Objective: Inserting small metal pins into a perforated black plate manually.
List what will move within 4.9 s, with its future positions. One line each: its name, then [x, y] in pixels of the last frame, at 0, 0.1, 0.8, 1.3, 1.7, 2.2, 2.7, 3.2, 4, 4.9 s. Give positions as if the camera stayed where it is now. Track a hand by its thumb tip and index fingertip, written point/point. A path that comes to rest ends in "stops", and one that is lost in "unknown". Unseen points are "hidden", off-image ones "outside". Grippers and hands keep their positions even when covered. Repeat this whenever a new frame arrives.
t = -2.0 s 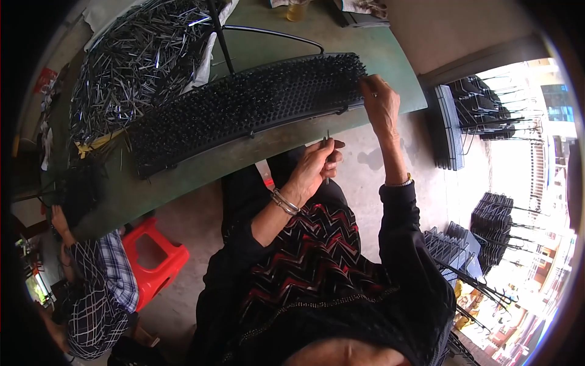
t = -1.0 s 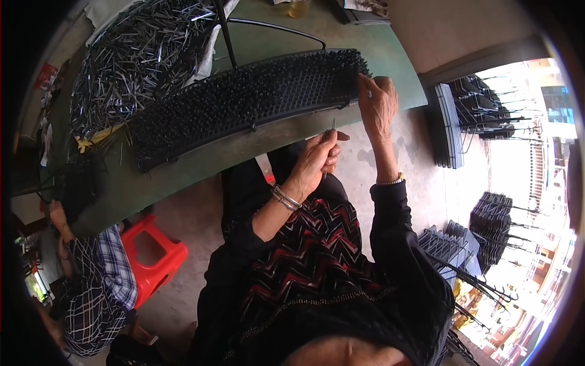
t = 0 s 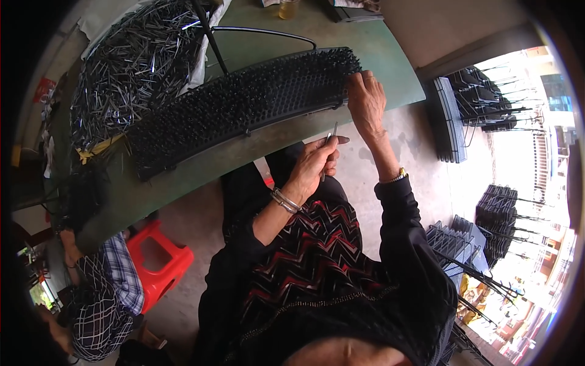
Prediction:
small bunch of metal pins: [329, 141] [330, 141] [330, 137] [324, 140] [327, 153] [318, 133] [323, 126] [325, 124] [316, 124] [314, 122]
left hand: [335, 136]/[347, 142] [337, 138]/[348, 144] [338, 137]/[348, 142] [334, 131]/[343, 136] [331, 129]/[344, 135] [306, 106]/[320, 106] [297, 97]/[309, 94] [321, 109]/[334, 110] [325, 119]/[334, 124] [314, 115]/[328, 124]
right hand: [349, 83]/[348, 79] [351, 80]/[351, 76] [357, 83]/[359, 80] [365, 104]/[362, 105] [369, 86]/[369, 84] [336, 142]/[343, 124] [338, 138]/[342, 135] [332, 140]/[334, 134] [335, 113]/[333, 114] [350, 67]/[352, 67]

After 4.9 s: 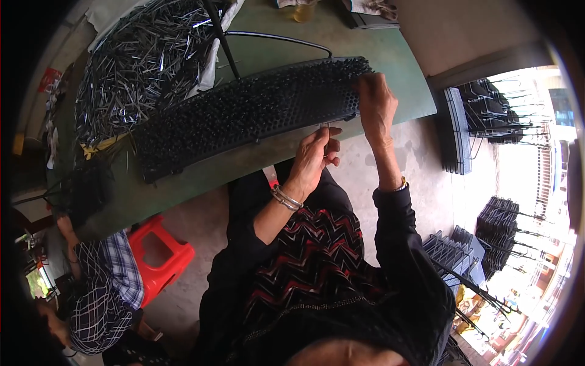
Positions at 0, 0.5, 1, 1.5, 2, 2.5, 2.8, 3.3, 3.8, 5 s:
small bunch of metal pins: [324, 133] [325, 133] [325, 129] [330, 127] [340, 132] hidden hidden hidden hidden hidden
left hand: [326, 126]/[339, 135] [331, 130]/[342, 138] [330, 127]/[341, 140] [333, 127]/[346, 142] [341, 134]/[352, 151] [340, 137]/[349, 151] [333, 143]/[342, 153] [312, 151]/[322, 157] [244, 163]/[256, 161] [152, 174]/[152, 170]
right hand: [364, 79]/[367, 78] [361, 79]/[362, 78] [356, 78]/[358, 77] [354, 85]/[353, 79] [345, 133]/[343, 135] [379, 91]/[377, 88] [372, 85]/[372, 84] [365, 87]/[365, 85] [361, 86]/[362, 82] [327, 108]/[312, 118]

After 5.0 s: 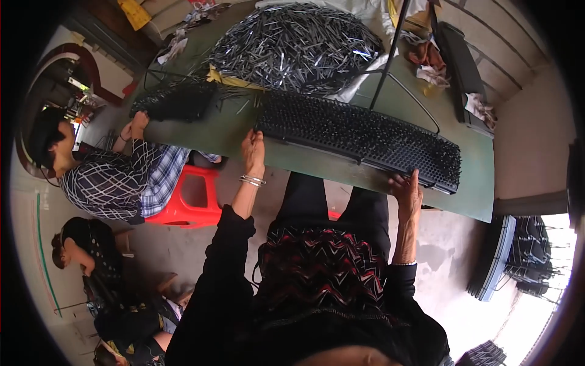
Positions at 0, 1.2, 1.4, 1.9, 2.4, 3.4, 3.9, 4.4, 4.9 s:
large handful of metal pins: hidden hidden hidden hidden [268, 34] [276, 38] [294, 48] [272, 69] [254, 91]
left hand: [255, 132]/[255, 129] [263, 37]/[249, 37] [269, 31]/[256, 32] [275, 39]/[265, 34] [266, 32]/[257, 31] [275, 32]/[279, 33] [290, 41]/[300, 45] [273, 57]/[276, 61] [251, 74]/[255, 75]
right hand: [415, 171]/[400, 174] [432, 186]/[419, 192] [434, 190]/[420, 196] [430, 201]/[423, 202] [416, 214]/[423, 213] [376, 97]/[373, 98] [299, 51]/[300, 48] [271, 69]/[272, 65] [256, 72]/[257, 75]

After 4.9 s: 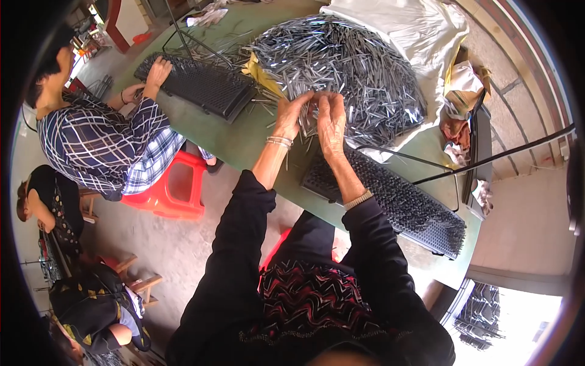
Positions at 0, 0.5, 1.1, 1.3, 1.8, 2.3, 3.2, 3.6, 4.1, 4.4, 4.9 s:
large handful of metal pins: [309, 113] [305, 106] [303, 125] [301, 123] [295, 128] [290, 128] [270, 128] [264, 132] [278, 150] [286, 150] [278, 133]
left hand: [312, 92]/[313, 94] [311, 114]/[301, 105] [315, 126]/[304, 112] [308, 124]/[302, 127] [289, 103]/[298, 104] [292, 109]/[296, 115] [285, 125]/[280, 125] [270, 118]/[270, 121] [282, 134]/[285, 143] [288, 129]/[296, 136] [290, 135]/[287, 130]
right hand: [323, 97]/[321, 98] [298, 101]/[311, 100] [311, 104]/[304, 106] [326, 83]/[319, 88] [294, 103]/[295, 106] [294, 95]/[291, 109] [298, 169]/[300, 152] [298, 153]/[299, 153] [301, 133]/[299, 130] [296, 140]/[294, 134] [297, 122]/[294, 120]

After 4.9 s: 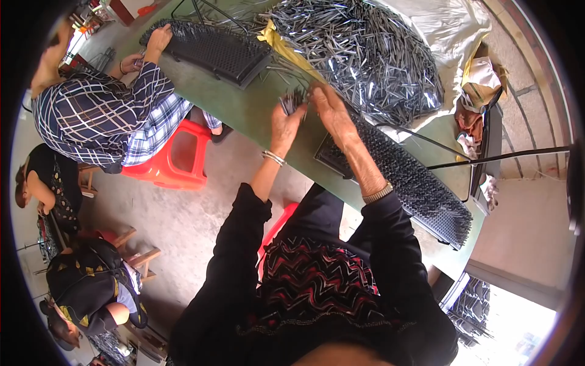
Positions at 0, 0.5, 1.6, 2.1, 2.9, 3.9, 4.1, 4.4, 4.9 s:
large handful of metal pins: [292, 103] [294, 117] [416, 226] [399, 235] [388, 240] [380, 236] stops
left hand: [304, 106]/[301, 100] [309, 117]/[301, 110] [423, 240]/[420, 241] [411, 237]/[406, 240] [399, 245]/[396, 246] [391, 239]/[388, 240] [391, 239]/[386, 241] stops
right hand: [314, 92]/[310, 90] [309, 103]/[308, 99] [439, 231]/[431, 228] [445, 241]/[436, 239] [453, 218]/[455, 217] [451, 212]/[452, 210] [451, 212]/[452, 211] [451, 213]/[452, 211] [444, 209]/[446, 206]

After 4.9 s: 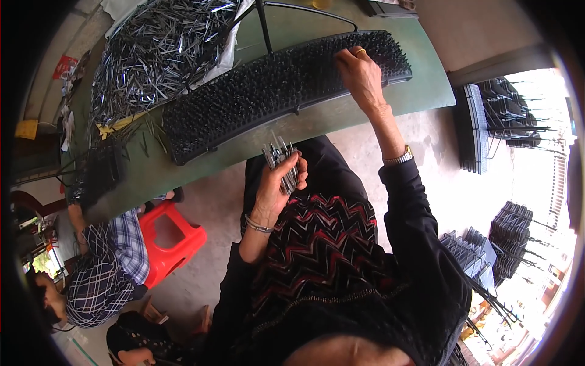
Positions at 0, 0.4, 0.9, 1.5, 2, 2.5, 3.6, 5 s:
large handful of metal pins: [282, 163] [263, 163] [300, 152] [322, 131] [321, 125] [324, 122] [335, 124] [332, 126]
left hand: [293, 155]/[298, 156] [270, 151]/[278, 150] [314, 143]/[317, 151] [338, 126]/[339, 131] [337, 119]/[339, 123] [341, 118]/[346, 117] [345, 115]/[351, 115] [345, 117]/[350, 118]
right hand: [339, 62]/[338, 57] [312, 164]/[311, 161] [315, 171]/[315, 169] [361, 58]/[360, 54] [347, 65]/[348, 59] [345, 109]/[344, 111] [368, 48]/[366, 46] [352, 58]/[350, 51]

